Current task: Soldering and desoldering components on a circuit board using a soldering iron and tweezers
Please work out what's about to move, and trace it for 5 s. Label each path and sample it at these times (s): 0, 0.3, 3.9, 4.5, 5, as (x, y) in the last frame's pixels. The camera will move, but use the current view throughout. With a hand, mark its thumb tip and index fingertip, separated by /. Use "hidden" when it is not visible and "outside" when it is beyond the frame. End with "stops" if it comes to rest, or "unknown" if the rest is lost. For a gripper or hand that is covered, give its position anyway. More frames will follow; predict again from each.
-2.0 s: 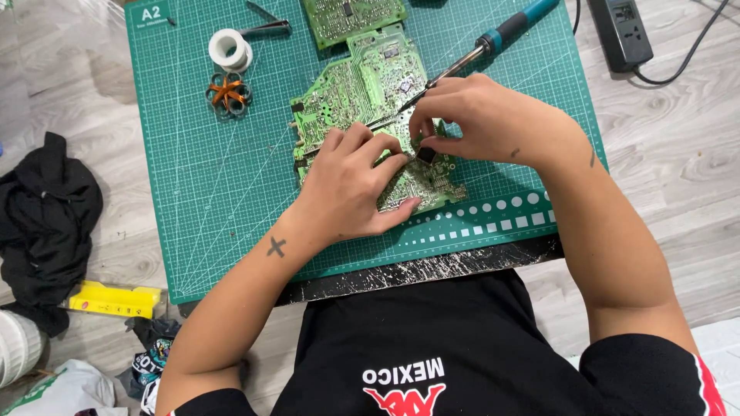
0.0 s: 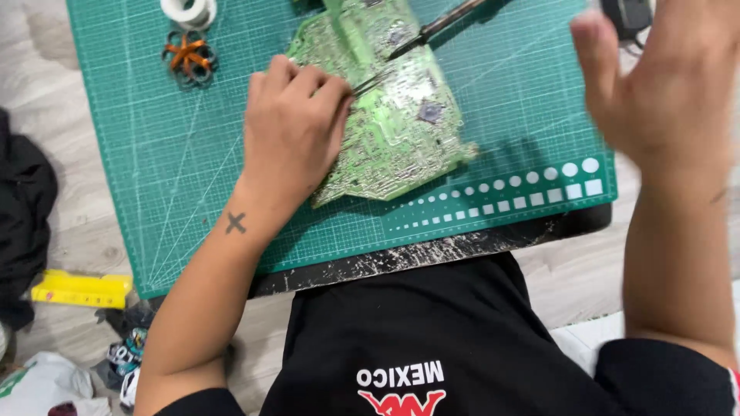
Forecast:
teal-handled soldering iron: (468, 9) (468, 9) outside outside outside
metal tweezers: (356, 90) (323, 110) (334, 101) (317, 109) (320, 101)
left hand: (349, 93)/(340, 95) (311, 122)/(308, 117) (315, 95)/(320, 94) (307, 109)/(300, 99) (313, 102)/(304, 94)
right hand: (587, 27)/outside (458, 148)/(465, 87) outside outside outside

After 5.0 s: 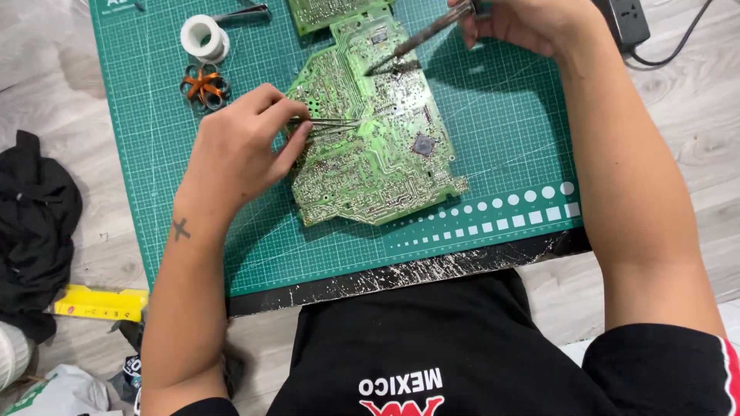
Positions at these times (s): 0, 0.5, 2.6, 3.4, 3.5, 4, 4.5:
teal-handled soldering iron: (468, 7) (465, 4) outside stops
metal tweezers: (318, 121) (317, 106) (321, 97) (331, 93) (331, 98) (298, 85) (277, 95)
right hand: outside/(451, 3) outside/(452, 1) (451, 14)/(447, 3) (460, 7)/(454, 9) stops

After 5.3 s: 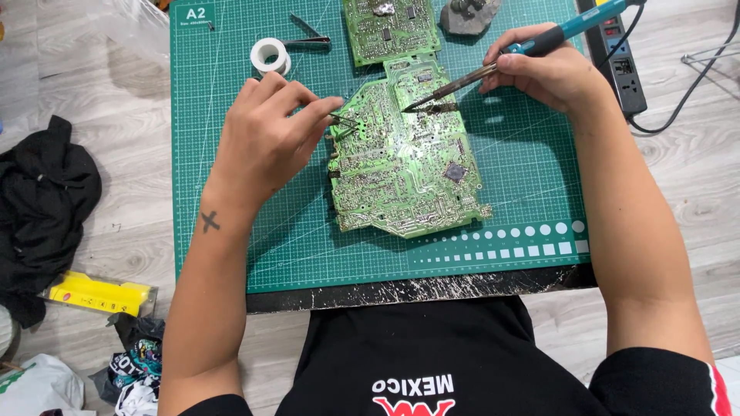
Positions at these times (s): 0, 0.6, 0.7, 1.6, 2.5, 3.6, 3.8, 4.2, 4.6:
metal tweezers: (333, 116) (340, 108) (341, 108) (330, 102) (349, 119) (355, 133) stops
left hand: (327, 111)/(334, 101) (347, 118)/(345, 84) (347, 119)/(341, 90) (345, 115)/(338, 79) (360, 129)/(343, 103) (371, 147)/(365, 118) stops

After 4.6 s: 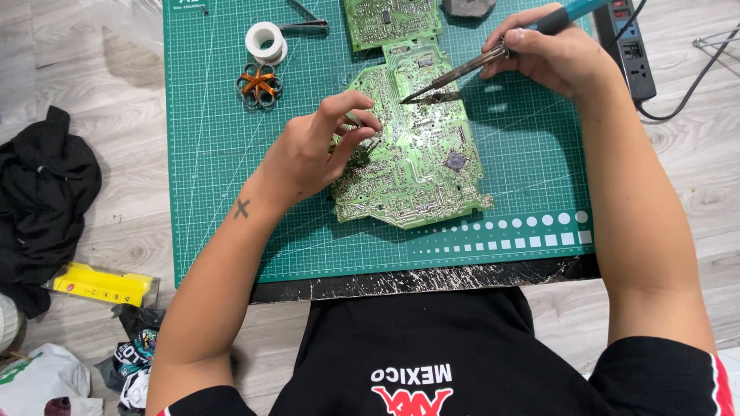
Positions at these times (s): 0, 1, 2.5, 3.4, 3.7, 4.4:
metal tweezers: (354, 119) (340, 99) (334, 87) (337, 105) (343, 110) (337, 99)
left hand: (368, 135)/(365, 104) (349, 110)/(349, 75) (349, 101)/(331, 58) (353, 115)/(346, 98) (365, 124)/(351, 107) (354, 111)/(345, 79)

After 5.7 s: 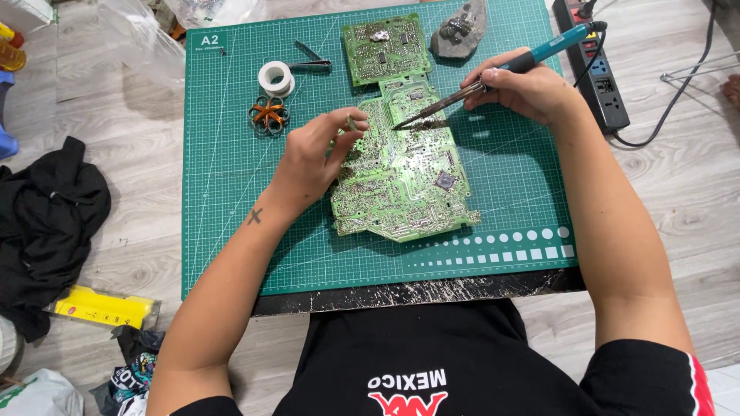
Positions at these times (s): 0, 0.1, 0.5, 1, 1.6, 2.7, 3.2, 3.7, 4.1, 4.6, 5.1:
metal tweezers: (351, 125) (347, 120) (332, 111) (321, 106) (321, 108) (357, 79) (311, 65) (345, 77) (319, 62) (350, 134) (356, 174)
left hand: (362, 137)/(362, 116) (359, 132)/(355, 118) (346, 115)/(318, 72) (333, 106)/(324, 96) (333, 109)/(327, 91) (360, 87)/(364, 75) (339, 117)/(324, 75) (343, 136)/(356, 93) (325, 126)/(333, 83) (362, 143)/(342, 106) (364, 187)/(370, 177)

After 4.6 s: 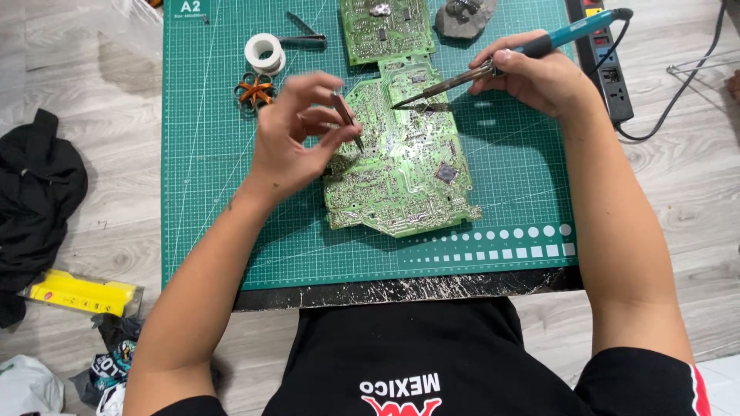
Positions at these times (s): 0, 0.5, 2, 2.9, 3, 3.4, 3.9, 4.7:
teal-handled soldering iron: (502, 60) (502, 59) (502, 62) (506, 69) (506, 65) (506, 64) (477, 67) (476, 66)
metal tweezers: (348, 121) (354, 166) (353, 182) (351, 157) (350, 158) (355, 178) (362, 201) (309, 91)
left hand: (361, 131)/(340, 89) (362, 180)/(369, 169) (354, 193)/(364, 200) (345, 165)/(361, 168) (346, 167)/(360, 170) (357, 188)/(366, 194) (365, 214)/(373, 219) (316, 101)/(327, 76)
right hand: (494, 60)/(476, 67) (494, 62)/(475, 67) (494, 64)/(474, 67) (495, 72)/(476, 79) (496, 71)/(476, 79) (496, 67)/(476, 75) (457, 89)/(446, 77) (449, 76)/(446, 76)

